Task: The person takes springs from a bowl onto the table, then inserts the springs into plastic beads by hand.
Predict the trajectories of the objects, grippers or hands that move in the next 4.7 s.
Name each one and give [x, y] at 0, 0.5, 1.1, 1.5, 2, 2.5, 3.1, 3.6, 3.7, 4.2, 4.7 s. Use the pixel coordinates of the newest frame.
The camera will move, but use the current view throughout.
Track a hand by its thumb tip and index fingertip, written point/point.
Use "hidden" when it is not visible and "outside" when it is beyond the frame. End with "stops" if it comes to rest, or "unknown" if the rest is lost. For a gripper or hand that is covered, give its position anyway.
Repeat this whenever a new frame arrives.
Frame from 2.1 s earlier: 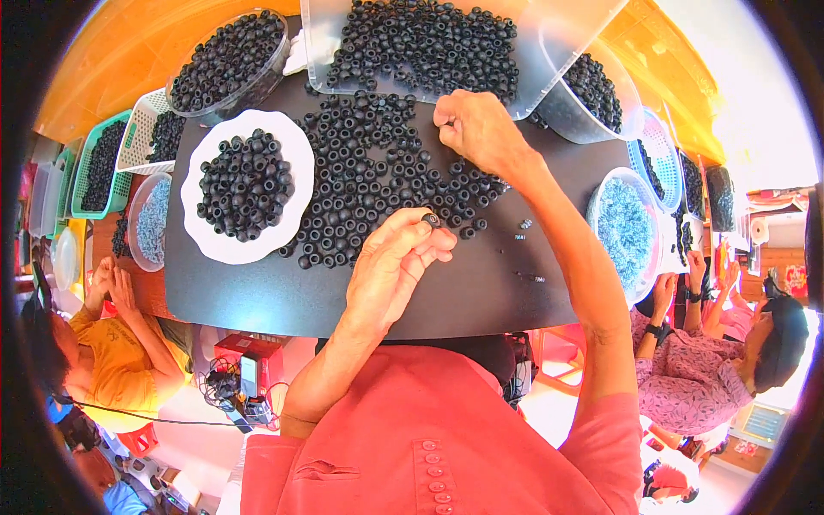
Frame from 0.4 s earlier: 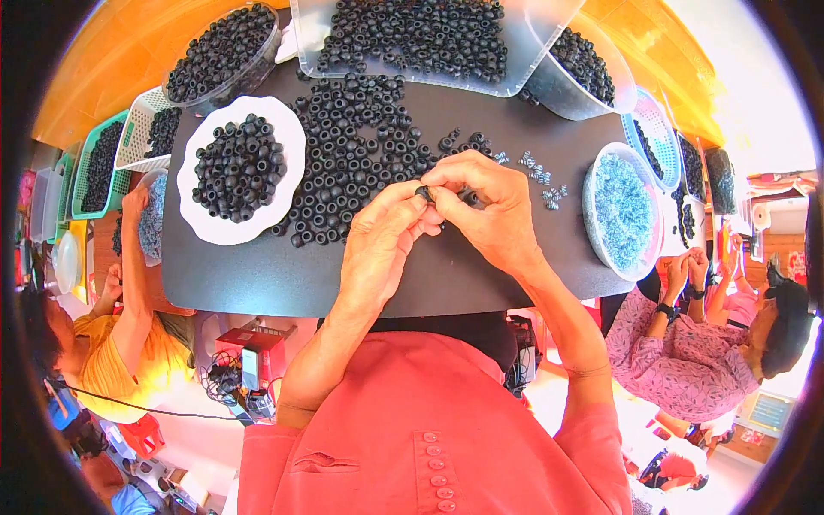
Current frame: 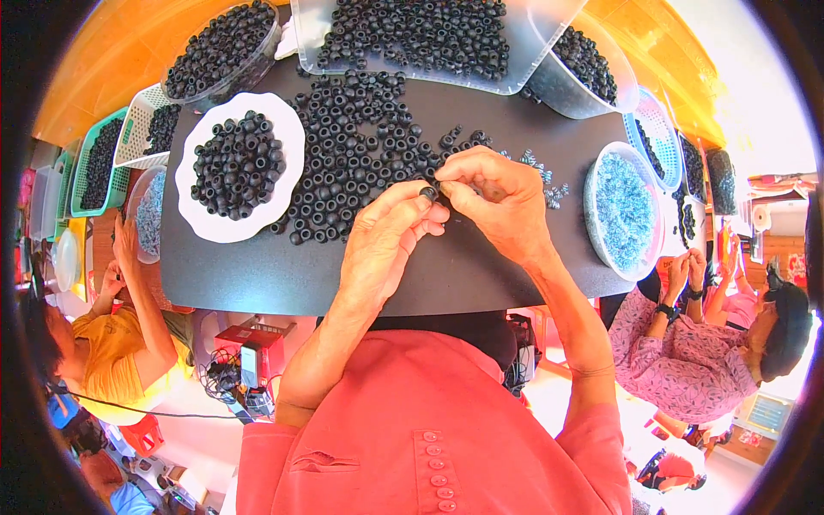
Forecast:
black plastic bead: [429, 193] [429, 194] [428, 197] [427, 199] [597, 66] hidden hidden hidden hidden hidden hidden
right hand: [448, 190]/[444, 179] [438, 202]/[433, 176] [426, 208]/[424, 185] [425, 210]/[429, 179] [585, 74]/[595, 62] [425, 125]/[416, 109] [402, 104]/[389, 103] [434, 130]/[417, 123] [452, 116]/[437, 110] [474, 111]/[464, 101] [455, 127]/[449, 113]

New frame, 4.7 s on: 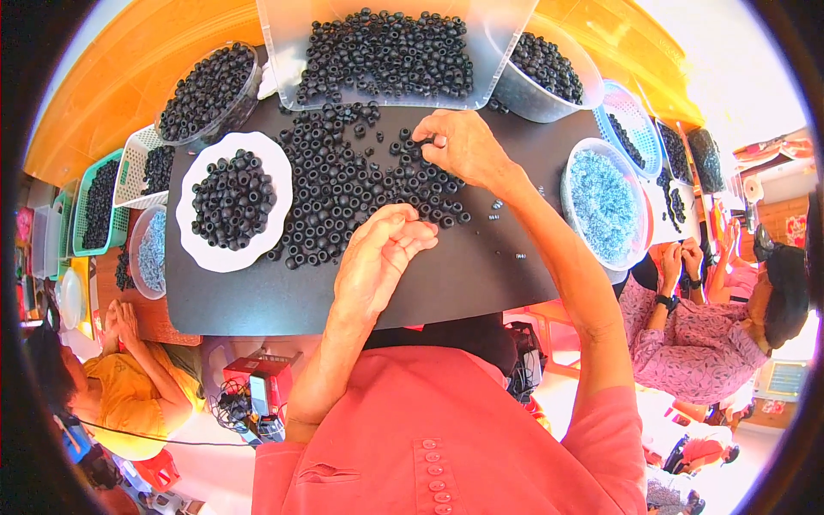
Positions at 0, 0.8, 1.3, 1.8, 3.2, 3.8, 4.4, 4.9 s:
black plastic bead: [426, 140] [409, 209] [406, 217] [409, 219] hidden [411, 220] [414, 221] [413, 226]
small metal spring: hidden hidden hidden [486, 135] hidden [441, 166] [413, 217] hidden
right hand: [428, 147]/[421, 134] [437, 203]/[428, 192] [482, 172]/[475, 161] [487, 161]/[482, 157] [482, 126]/[473, 119] [454, 169]/[448, 161] [427, 218]/[419, 211] [427, 230]/[418, 217]

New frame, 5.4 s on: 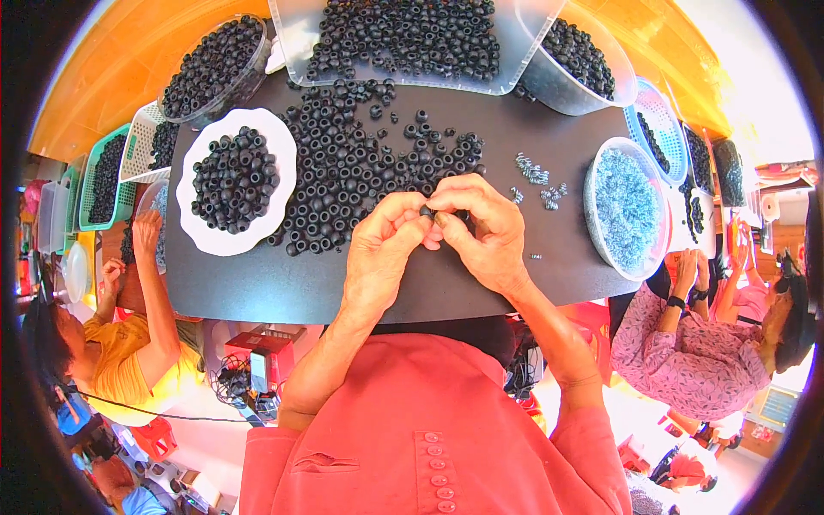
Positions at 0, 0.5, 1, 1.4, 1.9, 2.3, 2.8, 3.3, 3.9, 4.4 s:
black plastic bead: [426, 211] [422, 208] [419, 208] [427, 211] [429, 215] [428, 214] [430, 214] [434, 214] [585, 82] hidden
left hand: [423, 222]/[428, 202] [412, 215]/[426, 207] [414, 213]/[426, 205] [421, 217]/[433, 207] [426, 221]/[436, 209] [425, 222]/[438, 209] [418, 221]/[434, 207] [420, 221]/[436, 214] stops
right hand: [440, 217]/[435, 204] [466, 131]/[461, 118] [449, 153]/[443, 145] [444, 210]/[433, 204] [445, 215]/[433, 204] [441, 219]/[429, 204] [436, 229]/[428, 199] [434, 223]/[433, 197] [566, 95]/[578, 76] [467, 137]/[465, 125]

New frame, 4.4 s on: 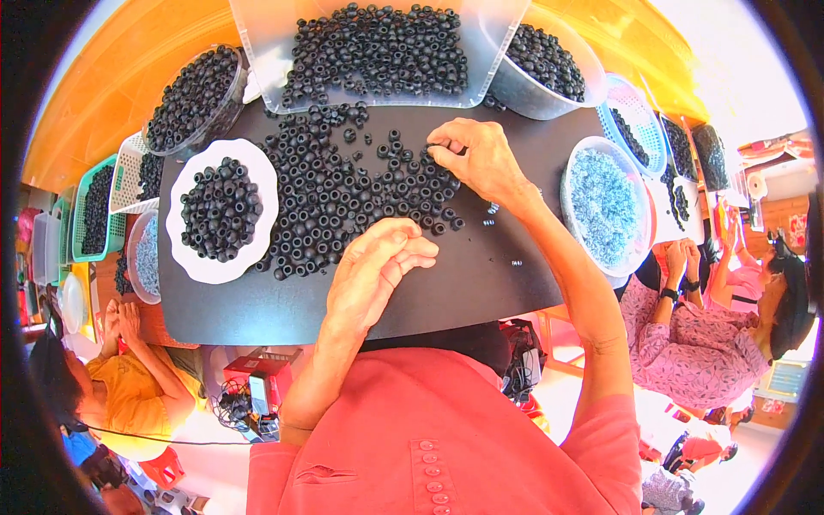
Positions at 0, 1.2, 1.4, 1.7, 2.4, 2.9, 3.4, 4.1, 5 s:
black plastic bead: hidden hidden hidden hidden [430, 155] [405, 229] [404, 238] stops
small metal spring: hidden hidden hidden hidden hidden [449, 142] [449, 142] [417, 181] hidden
small black plastic plunger: [430, 148] [451, 141] [451, 141] [451, 141] [451, 141] [451, 141] [451, 141] hidden hidden
left hand: [395, 236]/[415, 229] [387, 236]/[406, 230] [389, 236]/[407, 229] [389, 236]/[407, 230] [394, 235]/[411, 230] [384, 230]/[397, 217] [390, 242]/[400, 228] [397, 239]/[401, 225] [407, 247]/[410, 232]
right hand: [437, 152]/[435, 140] [505, 152]/[502, 144] [490, 162]/[488, 153] [486, 146]/[485, 142] [435, 161]/[430, 144] [415, 238]/[400, 217] [436, 191]/[421, 173] [433, 187]/[425, 175] [449, 168]/[443, 155]

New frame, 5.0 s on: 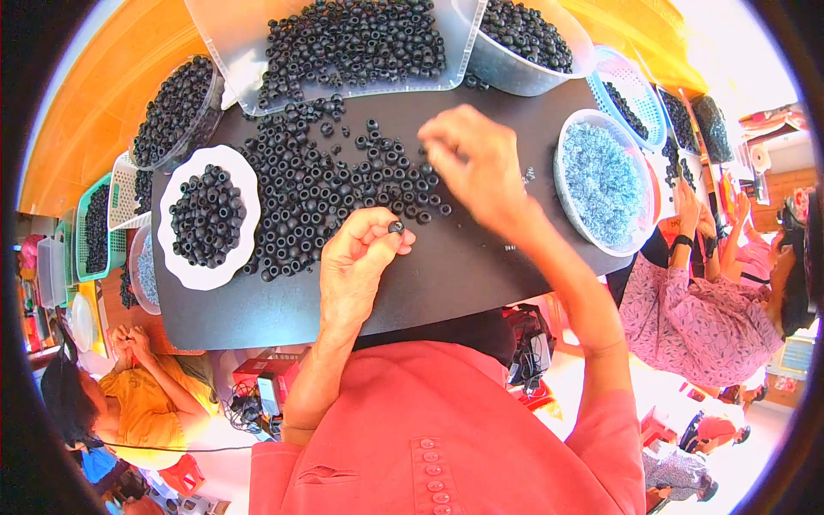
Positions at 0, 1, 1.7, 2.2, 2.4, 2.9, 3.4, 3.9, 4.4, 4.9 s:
right hand: [436, 152]/[429, 139] [413, 221]/[398, 215] [411, 228]/[404, 215] [411, 230]/[407, 217] [410, 235]/[403, 212] [406, 238]/[398, 208] [398, 235]/[391, 207] [402, 229]/[399, 199] [404, 234]/[399, 207] [401, 237]/[404, 205]

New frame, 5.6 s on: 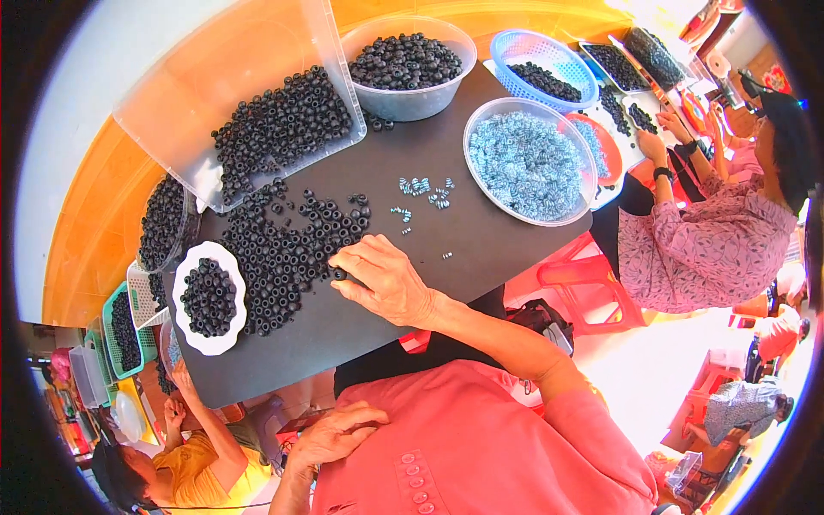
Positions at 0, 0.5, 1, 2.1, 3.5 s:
left hand: [371, 434]/[383, 418] [371, 430]/[384, 414] [355, 424]/[368, 416] [344, 279]/[352, 264] [359, 274]/[368, 264]
right hand: [340, 286]/[335, 262] [341, 283]/[338, 261] [338, 286]/[335, 262] [354, 282]/[340, 256] [324, 190]/[308, 184]

